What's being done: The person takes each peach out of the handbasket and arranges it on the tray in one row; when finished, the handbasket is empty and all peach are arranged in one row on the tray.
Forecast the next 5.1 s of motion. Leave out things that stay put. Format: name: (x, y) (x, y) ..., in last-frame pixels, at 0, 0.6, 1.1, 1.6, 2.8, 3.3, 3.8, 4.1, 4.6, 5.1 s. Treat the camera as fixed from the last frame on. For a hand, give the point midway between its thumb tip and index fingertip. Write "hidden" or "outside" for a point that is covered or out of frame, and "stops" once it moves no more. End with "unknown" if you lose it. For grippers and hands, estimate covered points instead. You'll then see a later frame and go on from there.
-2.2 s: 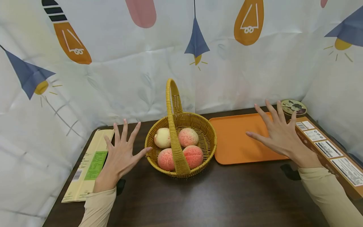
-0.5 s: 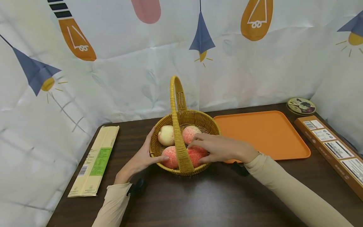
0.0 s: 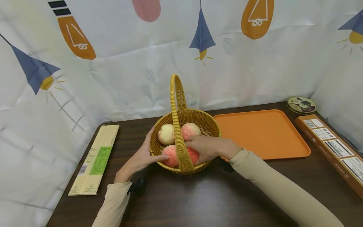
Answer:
pink and cream peach: (192, 155) (206, 140) (230, 122) (237, 122) (228, 131) (228, 128) stops
pink and cream peach: (191, 132) (191, 132) (191, 132) (191, 132) (191, 132) (191, 132) (191, 132) (191, 132) (191, 134) (191, 143)
right hand: (183, 159) (194, 145) (220, 122) (227, 124) (219, 132) (219, 129) (218, 118) (199, 120) (180, 134) (179, 145)

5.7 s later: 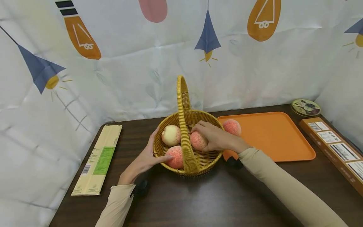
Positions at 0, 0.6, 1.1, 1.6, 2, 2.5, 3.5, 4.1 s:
pink and cream peach: (199, 141) (204, 138) (249, 110) (255, 123) (252, 128) (254, 129) (250, 130) (250, 130)
right hand: (191, 144) (194, 141) (242, 110) (249, 122) (245, 127) (249, 129) (244, 120) (176, 148)

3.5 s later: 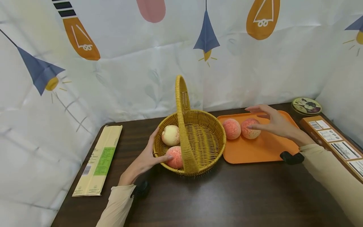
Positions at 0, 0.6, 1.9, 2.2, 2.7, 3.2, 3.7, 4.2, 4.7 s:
pink and cream peach: (175, 157) (175, 157) (176, 160) (182, 145) (249, 116) (278, 125) (271, 126) stops
right hand: (244, 119) (176, 148) (167, 163) (174, 149) (242, 118) (270, 122) (262, 123) (264, 124) (261, 119)

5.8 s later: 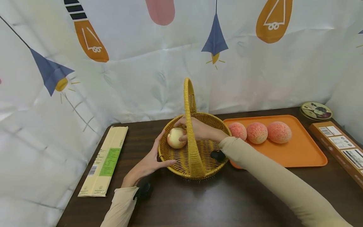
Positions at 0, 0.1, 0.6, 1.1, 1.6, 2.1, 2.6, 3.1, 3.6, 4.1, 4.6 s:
pale cream peach with pink blush: (177, 138) (177, 138) (175, 143) (191, 138) (194, 140) (186, 144) (188, 134) (249, 101) (308, 114) (306, 131) (303, 133)
right hand: (171, 134) (171, 135) (164, 144) (183, 142) (183, 142) (175, 146) (178, 137) (239, 99) (295, 109) (296, 129) (293, 131)

